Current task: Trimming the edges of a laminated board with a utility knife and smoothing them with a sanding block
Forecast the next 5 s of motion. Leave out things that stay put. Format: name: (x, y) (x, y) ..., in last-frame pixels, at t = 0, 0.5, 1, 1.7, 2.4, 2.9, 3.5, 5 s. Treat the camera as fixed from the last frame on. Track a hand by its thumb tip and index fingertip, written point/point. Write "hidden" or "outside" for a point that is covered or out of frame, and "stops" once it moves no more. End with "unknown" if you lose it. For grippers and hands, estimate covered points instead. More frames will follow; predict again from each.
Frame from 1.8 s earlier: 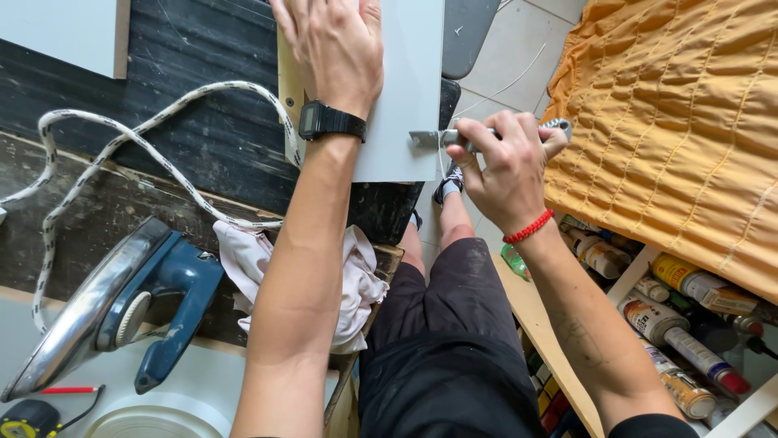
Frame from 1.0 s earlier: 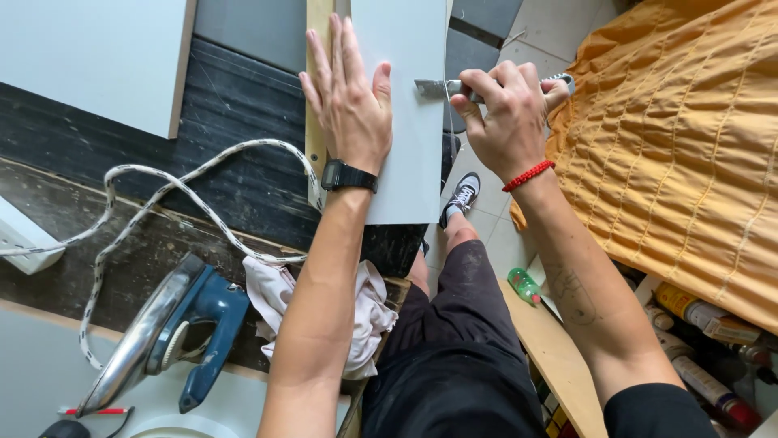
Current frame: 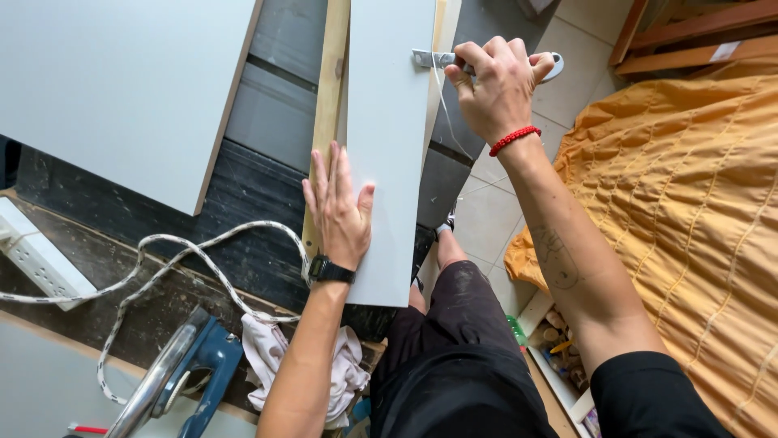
utility knife: (486, 61) outside outside outside outside outside (605, 259) (576, 178)
thin white edge banding strip: (446, 112) (446, 112) (446, 112) (446, 112) outside outside (553, 161) (562, 64)
left hand: (371, 188)/(340, 149) (370, 186)/(342, 149) (373, 184)/(342, 147) (372, 181)/(340, 146) (372, 183)/(342, 147) (371, 188)/(344, 152) (411, 255)/(365, 215) (542, 54)/outside
right hand: (451, 65)/(456, 67) outside outside outside outside outside (599, 225)/(598, 219) (570, 178)/(575, 181)

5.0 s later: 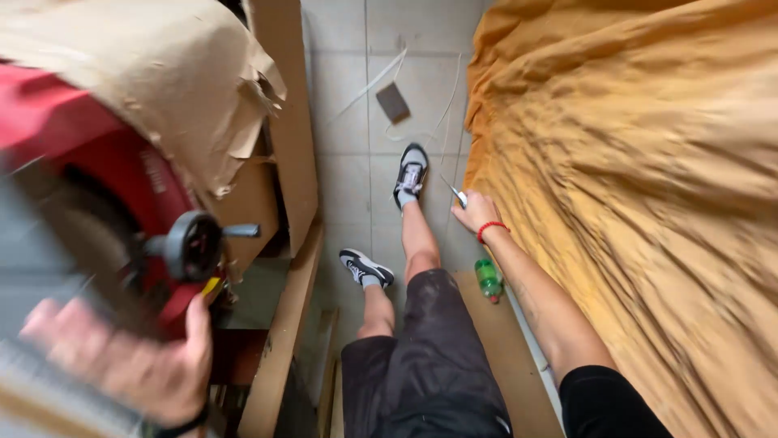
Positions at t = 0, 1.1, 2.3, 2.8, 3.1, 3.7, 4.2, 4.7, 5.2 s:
utility knife: (463, 200) (408, 190) outside outside outside outside outside outside outside
sanding block: (393, 102) (409, 164) outside outside outside outside stops
left hand: (198, 296)/(75, 298) (289, 269)/(208, 223) outside outside outside outside outside outside outside
right hand: (453, 206)/(464, 202) (412, 194)/(400, 179) outside outside outside outside outside outside outside

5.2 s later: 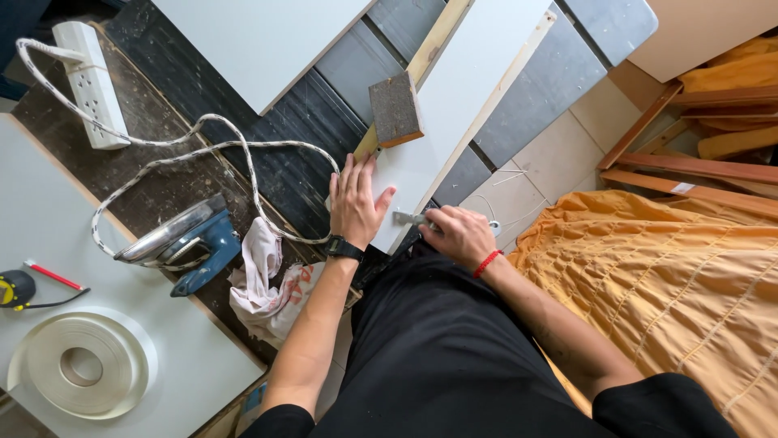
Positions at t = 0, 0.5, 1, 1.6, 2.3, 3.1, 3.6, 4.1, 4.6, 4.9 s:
utility knife: (442, 223) (451, 213) (455, 205) (471, 182) (481, 164) (491, 150) (512, 124) (511, 125) (539, 84) (557, 65)
narrow white laminated board: (462, 85) (462, 85) (462, 85) (462, 85) (462, 85) (462, 85) (462, 85) (467, 66) stops
left hand: (395, 187)/(373, 158) (396, 188)/(373, 158) (395, 188)/(372, 160) (396, 189)/(373, 159) (396, 187)/(373, 158) (396, 188)/(373, 160) (393, 187)/(372, 159) (444, 187)/(386, 145) stops
right hand: (422, 230)/(428, 219) (429, 221)/(437, 212) (435, 211)/(442, 206) (449, 188)/(456, 182) (463, 169)/(468, 167) (469, 156)/(477, 152) (491, 131)/(499, 125) (487, 133)/(496, 128) (517, 89)/(526, 86) (532, 70)/(541, 66)

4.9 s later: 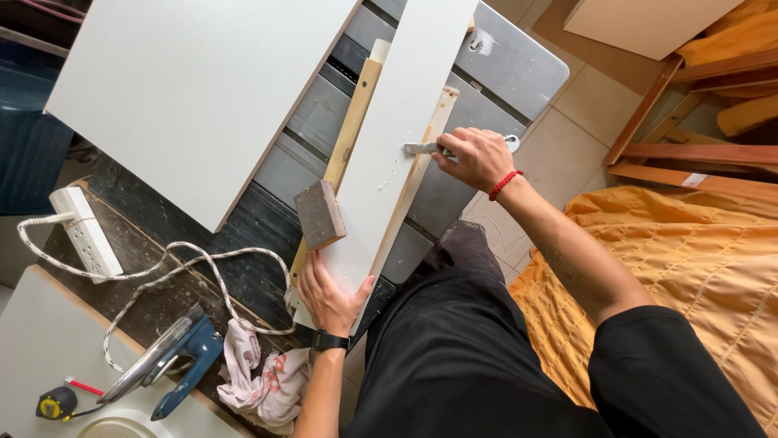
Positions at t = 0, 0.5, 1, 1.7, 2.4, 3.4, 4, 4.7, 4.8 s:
utility knife: (459, 146) (476, 113) (470, 114) (471, 102) (483, 81) (496, 52) (506, 29) (506, 23) (507, 17)
right hand: (437, 155)/(445, 149) (452, 121)/(463, 115) (447, 124)/(456, 118) (450, 110)/(460, 104) (456, 85)/(468, 87) (470, 55)/(478, 61) (480, 39)/(492, 42) (482, 27)/(494, 33) (484, 24)/(495, 25)

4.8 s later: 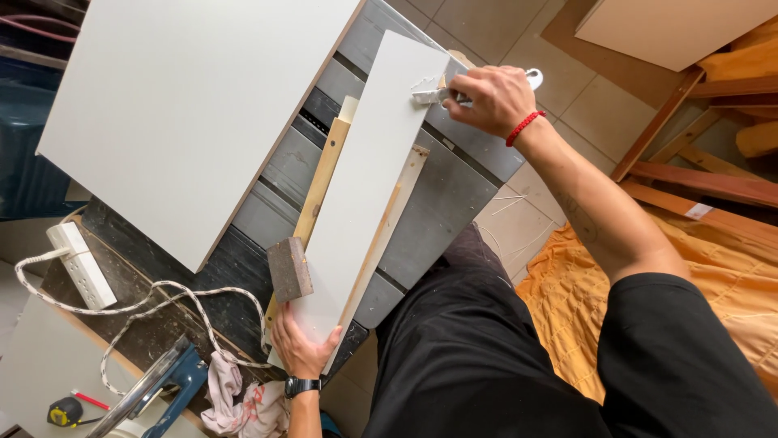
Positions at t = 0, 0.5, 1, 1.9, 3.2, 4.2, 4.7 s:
utility knife: (474, 89) (481, 83) (477, 86) (490, 63) (491, 45) (392, 300) (343, 370)
narrow white laminated board: (361, 197) (361, 197) (362, 196) (361, 199) (376, 190) (362, 226) (362, 226)
left hand: (339, 326)/(286, 303) (340, 326)/(285, 303) (339, 325)/(287, 301) (339, 326)/(287, 304) (336, 325)/(286, 301) (273, 390)/(258, 375) (282, 386)/(270, 370)
right hand: (450, 95)/(462, 96) (454, 87)/(468, 90) (455, 88)/(470, 95) (464, 67)/(478, 66) (468, 51)/(467, 52) (389, 306)/(390, 293) (338, 363)/(335, 355)

